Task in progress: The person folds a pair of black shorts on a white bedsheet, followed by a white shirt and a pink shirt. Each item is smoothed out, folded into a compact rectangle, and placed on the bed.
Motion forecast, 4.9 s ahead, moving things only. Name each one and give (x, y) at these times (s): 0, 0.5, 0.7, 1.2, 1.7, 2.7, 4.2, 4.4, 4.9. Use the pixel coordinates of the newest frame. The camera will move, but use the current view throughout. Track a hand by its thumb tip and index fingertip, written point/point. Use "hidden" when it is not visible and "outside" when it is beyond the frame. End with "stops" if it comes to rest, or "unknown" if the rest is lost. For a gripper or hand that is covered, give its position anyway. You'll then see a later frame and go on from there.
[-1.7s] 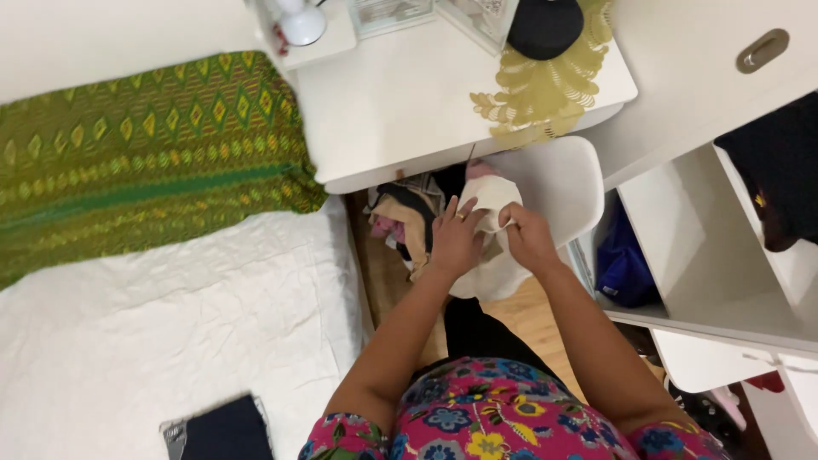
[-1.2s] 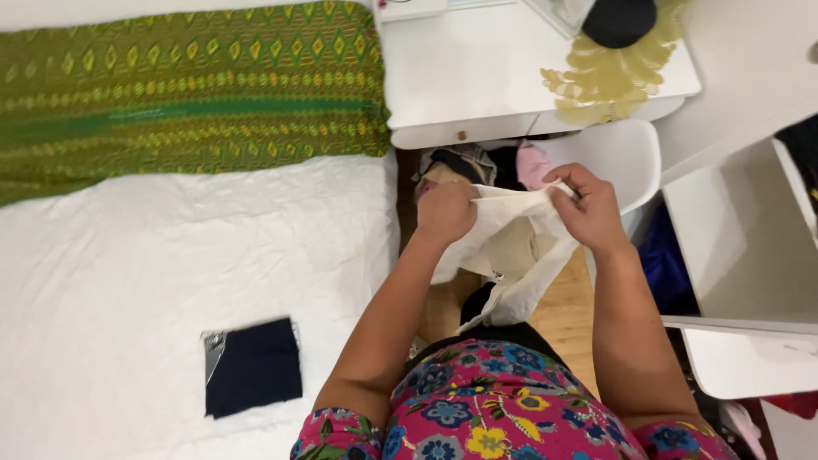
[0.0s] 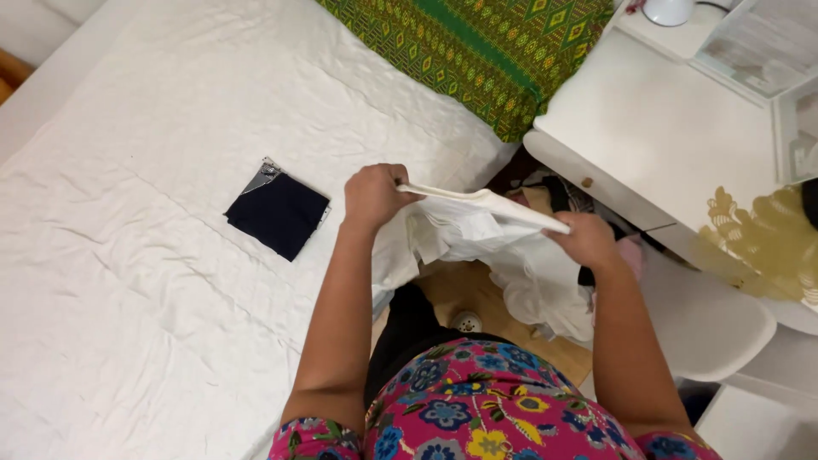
white sleeveless collared shirt: (478, 233) (457, 177) (449, 158) (386, 65) (378, 157) (383, 162) (327, 165) (323, 155) (320, 142)
left hand: (421, 197)/(402, 187) (385, 146)/(383, 130) (364, 108)/(371, 101) (278, 65)/(286, 40) (284, 185)/(272, 168) (397, 238)/(409, 229) (427, 181)/(422, 177) (407, 161)/(408, 159) (387, 180)/(384, 157)
right hand: (542, 232)/(550, 226) (548, 202)/(553, 193) (545, 195)/(551, 187) (514, 167)/(504, 144) (442, 272)/(433, 264) (472, 218)/(477, 206) (420, 177)/(420, 164) (417, 186)/(420, 176) (407, 163)/(401, 152)

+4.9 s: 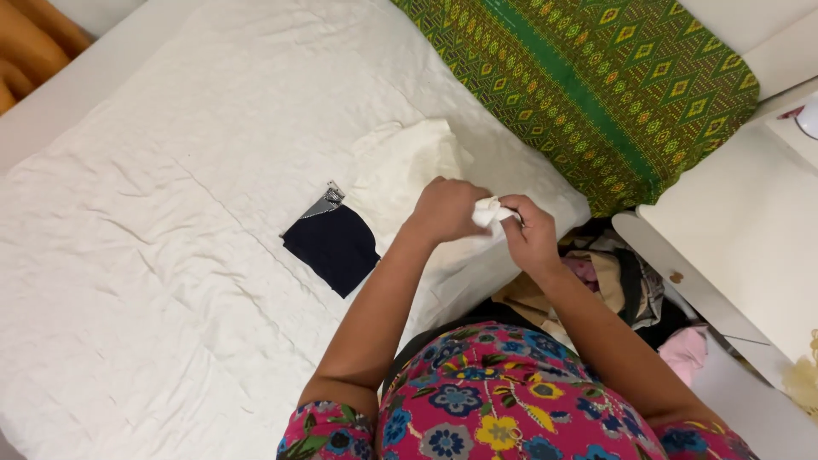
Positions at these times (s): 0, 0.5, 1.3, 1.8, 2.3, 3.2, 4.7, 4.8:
white sleeveless collared shirt: (415, 179) (474, 211) (475, 212) (469, 202) (444, 210) (408, 177) (399, 196) (399, 195)
left hand: (486, 235)/(487, 209) (473, 144)/(486, 126) (414, 135)/(412, 136) (356, 171)/(360, 164) (357, 157)/(360, 144) (396, 273)/(404, 269) (423, 300)/(412, 263) (425, 300)/(416, 270)
right hand: (502, 217)/(499, 204) (525, 198)/(524, 188) (623, 195)/(597, 183) (727, 190)/(694, 196) (564, 171)/(575, 161) (522, 235)/(512, 240) (462, 267)/(452, 238) (460, 282)/(449, 257)

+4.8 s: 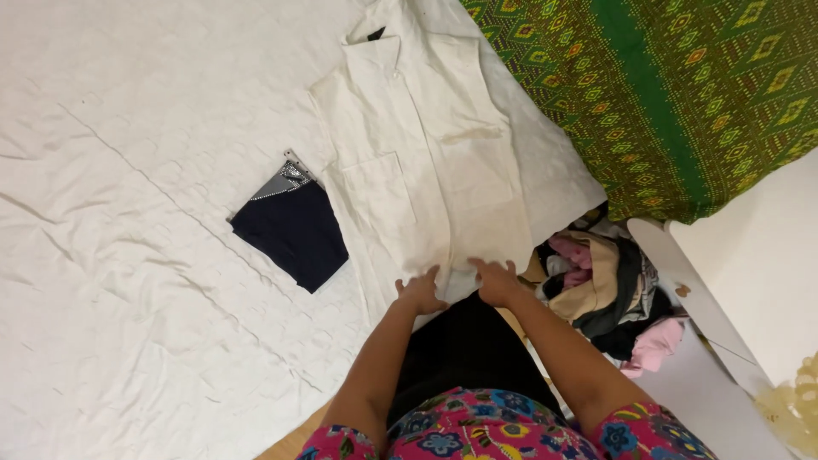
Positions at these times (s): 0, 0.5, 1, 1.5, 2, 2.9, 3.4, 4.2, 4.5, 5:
white sleeveless collared shirt: (424, 172) (428, 177) (420, 180) (416, 167) (411, 166) (432, 169) (436, 165) (430, 156) (426, 155) (426, 171)
left hand: (447, 310)/(436, 266) (447, 300)/(441, 267) (444, 302)/(447, 269) (436, 284)/(441, 261) (443, 251)/(442, 230) (368, 54)/(352, 61) (365, 37)/(358, 43) (381, 77)/(368, 54) (397, 80)/(367, 51) (446, 182)/(424, 152)
right hand: (485, 286)/(474, 253) (491, 277)/(477, 244) (473, 316)/(451, 293) (474, 191)/(473, 156) (464, 197)/(458, 160) (466, 219)/(465, 168) (466, 216)/(468, 166) (416, 63)/(425, 43) (406, 82)/(397, 49) (446, 185)/(445, 154)

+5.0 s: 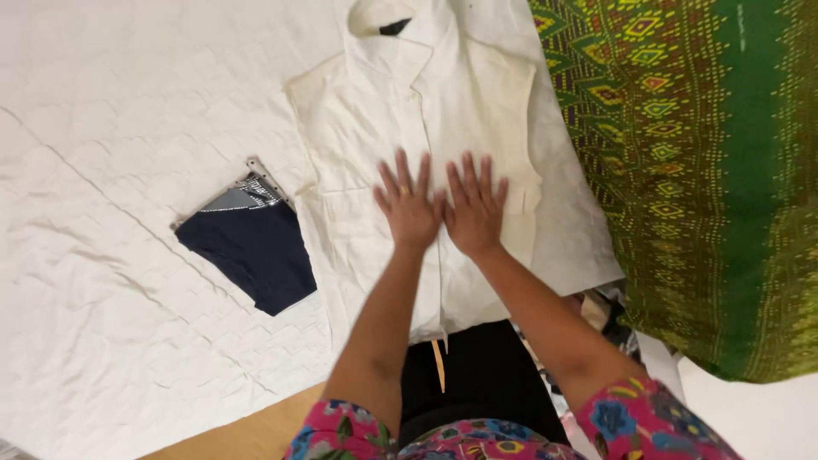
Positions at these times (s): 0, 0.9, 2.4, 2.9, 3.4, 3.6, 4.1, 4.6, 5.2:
white sleeveless collared shirt: (424, 179) (441, 196) (512, 222) (475, 194) (473, 180) (477, 186) (469, 188) (470, 176) (466, 177)
left hand: (445, 194)/(426, 156) (482, 92)/(490, 80) (387, 101)/(395, 106) (360, 126)/(367, 128) (372, 103)/(371, 93) (363, 111)/(358, 103) (420, 213)/(416, 196) (412, 217)/(407, 211) (421, 238)/(419, 233)
right hand: (444, 198)/(450, 165) (508, 250)/(521, 241) (495, 362)/(498, 342) (484, 330)/(488, 327) (513, 309)/(518, 306) (534, 310)/(541, 305) (447, 232)/(452, 217) (436, 180)/(439, 170) (442, 177)/(441, 167)

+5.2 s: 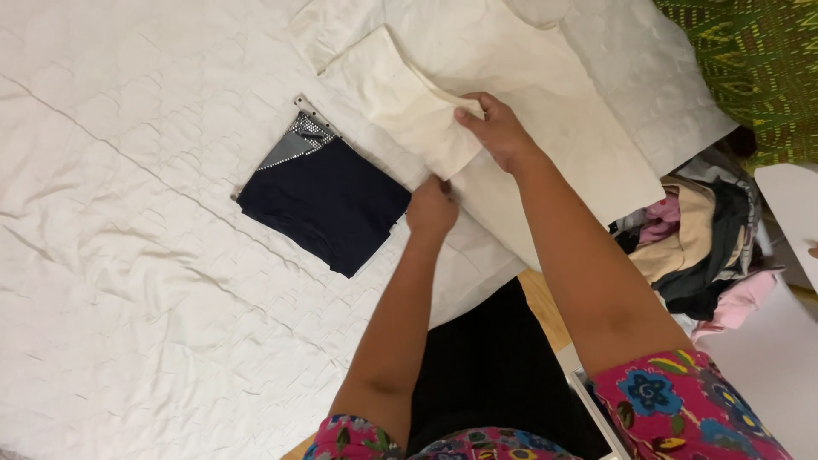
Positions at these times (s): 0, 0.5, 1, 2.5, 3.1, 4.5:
white sleeveless collared shirt: (486, 109) (492, 113) (491, 124) (454, 173) (449, 154) (447, 162)
left hand: (444, 189)/(441, 183) (389, 73)/(380, 32) (360, 58)/(341, 56) (352, 50)/(365, 50) (395, 53)/(393, 51) (553, 260)/(547, 258)
right hand: (454, 113)/(454, 102) (477, 174)/(495, 136) (557, 254)/(556, 228) (549, 281)/(545, 275) (540, 279)/(545, 259) (578, 239)/(580, 226)

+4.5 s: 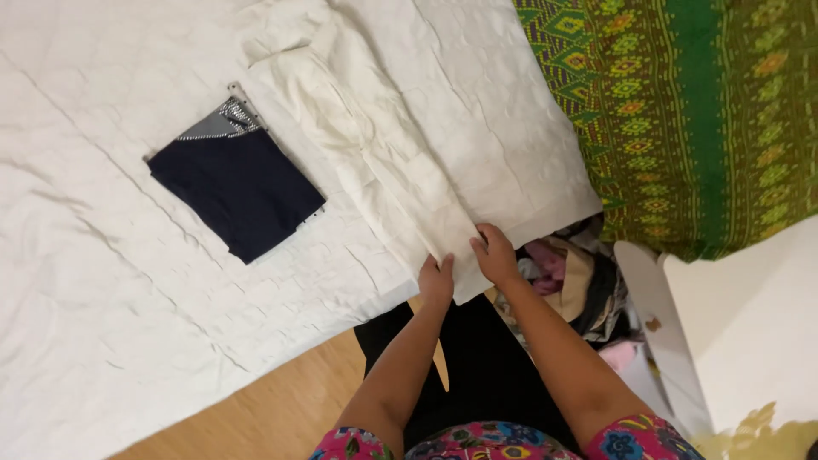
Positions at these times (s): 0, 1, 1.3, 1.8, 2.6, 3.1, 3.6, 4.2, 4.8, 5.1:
white sleeveless collared shirt: (371, 147) (411, 159) (390, 134) (381, 109) (375, 107) (356, 81) (348, 57) (350, 60) (363, 52) (397, 121)
left hand: (449, 254)/(444, 254) (461, 291)/(428, 278) (415, 220)/(423, 209) (389, 165)/(368, 160) (388, 174)/(388, 167) (328, 78)/(317, 67) (336, 71)/(311, 49) (384, 133)/(354, 92) (381, 148)/(358, 122) (328, 137)/(352, 124)
right hand: (472, 238)/(475, 228) (498, 279)/(502, 238) (477, 199)/(455, 187) (435, 141)/(441, 137) (425, 162)/(419, 141) (385, 67)/(392, 27) (384, 50)/outside (386, 128)/(387, 84) (396, 144)/(372, 111) (417, 132)/(402, 124)

